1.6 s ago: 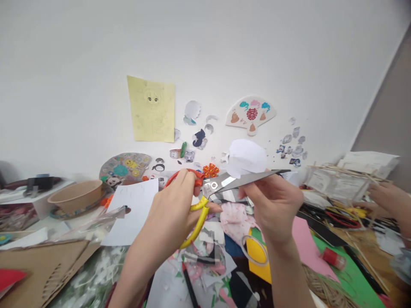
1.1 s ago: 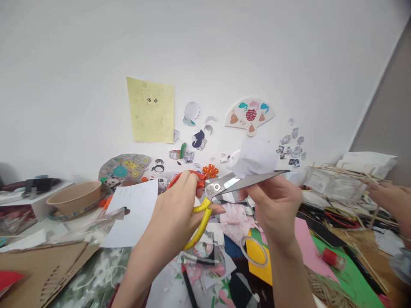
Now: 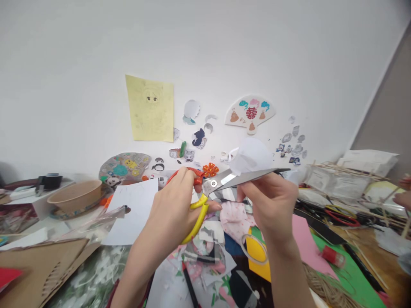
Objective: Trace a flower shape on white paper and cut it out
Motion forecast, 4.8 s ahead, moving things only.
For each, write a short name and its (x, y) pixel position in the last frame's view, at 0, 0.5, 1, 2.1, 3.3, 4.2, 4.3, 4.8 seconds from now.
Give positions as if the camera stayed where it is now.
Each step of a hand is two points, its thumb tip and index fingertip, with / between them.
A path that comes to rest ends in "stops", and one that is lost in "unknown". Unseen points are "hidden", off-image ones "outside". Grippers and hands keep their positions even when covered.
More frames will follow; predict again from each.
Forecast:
rounded white paper cutout: (251, 158) (248, 161) (245, 163) (240, 161) (236, 165) (234, 166) (234, 167) (232, 172)
left hand: (209, 193)/(196, 191) (207, 194)/(193, 194) (205, 195)/(193, 195) (206, 194)/(192, 196) (203, 199)/(189, 198) (206, 199)/(189, 198) (206, 200)/(189, 199) (204, 205)/(187, 202)
right hand: (239, 180)/(239, 184) (236, 182)/(237, 185) (236, 183)/(237, 185) (238, 181)/(239, 182) (242, 178)/(243, 180) (243, 181)/(245, 184) (244, 182)/(246, 184) (242, 188)/(245, 189)

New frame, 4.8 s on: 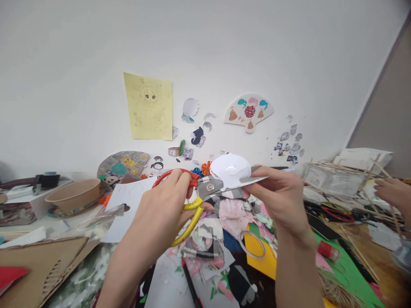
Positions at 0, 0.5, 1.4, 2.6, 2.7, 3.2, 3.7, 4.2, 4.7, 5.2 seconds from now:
scissors with red and yellow handles: (209, 187) (209, 188) (207, 190) (204, 186) (204, 186) (202, 183) stops
rounded white paper cutout: (231, 169) (231, 170) (228, 172) (224, 167) (224, 167) (223, 161) (222, 157) (220, 165) (215, 164) (216, 161)
left hand: (203, 201)/(186, 198) (199, 203)/(187, 198) (198, 201)/(185, 201) (194, 197)/(185, 196) (195, 197)/(185, 196) (195, 195)/(180, 199) (196, 194)/(181, 197) (197, 195)/(181, 197) (197, 192)/(187, 188) (199, 190)/(187, 190)
right hand: (241, 183)/(244, 184) (240, 185)/(241, 184) (242, 184)/(242, 185) (241, 177)/(242, 176) (241, 176)/(241, 175) (238, 172)/(238, 174) (236, 171)/(237, 176) (239, 172)/(239, 171) (231, 173)/(231, 174) (231, 172)/(232, 172)

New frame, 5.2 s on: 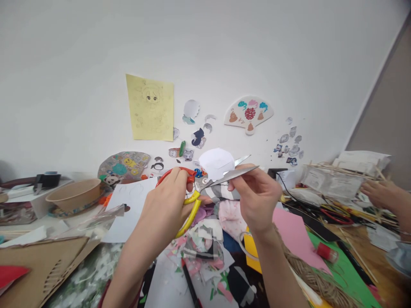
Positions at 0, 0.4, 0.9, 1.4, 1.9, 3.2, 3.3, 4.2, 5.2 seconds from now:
scissors with red and yellow handles: (204, 183) (204, 184) (204, 184) (205, 185) (205, 190) (231, 208) (232, 208) (226, 203) (223, 202)
rounded white paper cutout: (217, 163) (219, 161) (217, 167) (219, 166) (220, 176) (253, 194) (253, 194) (252, 188) (253, 184)
left hand: (200, 191)/(188, 191) (200, 191)/(189, 192) (201, 192)/(188, 193) (202, 195)/(187, 195) (202, 201)/(188, 200) (221, 215)/(214, 210) (218, 213)/(213, 210) (211, 209)/(209, 209) (211, 208)/(205, 209)
right hand: (232, 174)/(233, 174) (232, 173)/(233, 173) (235, 175)/(238, 175) (233, 177)/(236, 176) (257, 160)/(243, 168) (260, 191)/(252, 178) (260, 190)/(253, 179) (259, 186)/(255, 177) (262, 185)/(257, 174)

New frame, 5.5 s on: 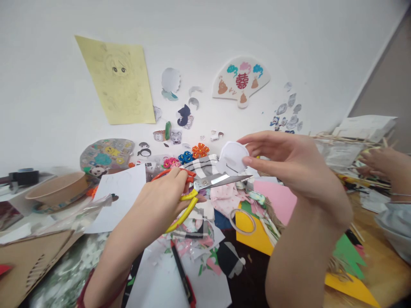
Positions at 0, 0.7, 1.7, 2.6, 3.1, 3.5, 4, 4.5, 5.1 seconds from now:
scissors with red and yellow handles: (204, 183) (202, 182) (200, 182) (198, 182) (164, 166) (160, 142) (125, 138) (129, 136) (148, 142)
rounded white paper cutout: (234, 158) (236, 157) (238, 154) (239, 152) (236, 143) (208, 154) (184, 150) (133, 295) (133, 295)
thin curved white paper strip: hidden hidden hidden hidden hidden (206, 176) (204, 160) (203, 152) (192, 157)
left hand: (193, 192)/(183, 193) (193, 193)/(182, 193) (192, 192)/(178, 195) (191, 189)/(176, 194) (166, 179)/(149, 181) (186, 162)/(167, 173) (161, 153)/(146, 163) (155, 153)/(141, 164) (178, 157)/(161, 166)
right hand: (242, 160)/(239, 144) (244, 159)/(242, 141) (245, 159)/(245, 139) (244, 157)/(246, 136) (244, 147)/(247, 128) (211, 161)/(213, 141) (202, 160)/(206, 149) (204, 152)/(209, 148) (194, 156)/(203, 152)

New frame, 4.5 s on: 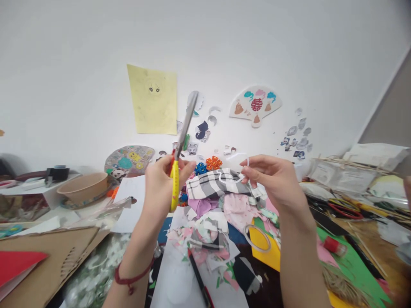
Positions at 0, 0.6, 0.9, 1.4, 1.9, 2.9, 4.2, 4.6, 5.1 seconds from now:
scissors with red and yellow handles: (179, 150) (195, 156) (199, 155) (212, 165) (211, 166) (213, 173) (213, 171) (214, 170) (213, 164)
thin curved white paper strip: (239, 168) (230, 171) (231, 171) (225, 180) (229, 179) (230, 181) (230, 180) (228, 183) (225, 177)
left hand: (197, 165)/(184, 173) (220, 171)/(202, 177) (220, 174)/(201, 178) (221, 182)/(206, 184) (220, 182)/(206, 184) (224, 186)/(205, 189) (225, 185)/(208, 188) (224, 187)/(208, 189) (221, 185)/(206, 187)
right hand: (241, 168)/(243, 165) (234, 171)/(238, 168) (231, 170)/(230, 164) (229, 173)/(227, 170) (240, 175)/(236, 172) (236, 171)/(233, 177) (234, 172)/(232, 173) (231, 175)/(233, 177) (231, 171)/(231, 175)

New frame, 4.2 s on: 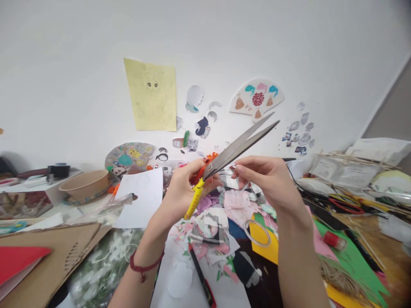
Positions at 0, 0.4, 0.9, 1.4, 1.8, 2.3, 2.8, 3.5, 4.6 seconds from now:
scissors with red and yellow handles: (212, 168) (213, 166) (212, 160) (212, 159) (213, 159) (214, 161) (212, 163) (208, 163) (167, 235)
thin curved white paper strip: (229, 176) (228, 179) (225, 174) (225, 175) (224, 175) (224, 177) (223, 177) (219, 181) (205, 229)
left hand: (224, 182)/(207, 185) (224, 183)/(208, 186) (220, 182)/(205, 184) (220, 179)/(207, 183) (222, 182)/(208, 183) (219, 183)/(207, 184) (216, 181)/(205, 182) (214, 180)/(204, 181) (178, 253)/(169, 257)
right hand: (234, 168)/(231, 169) (230, 171)/(233, 173) (231, 168)/(231, 171) (231, 167)/(229, 171) (230, 168)/(229, 171) (229, 170)/(229, 173) (228, 168)/(228, 173) (221, 175)/(222, 175) (211, 218)/(214, 221)

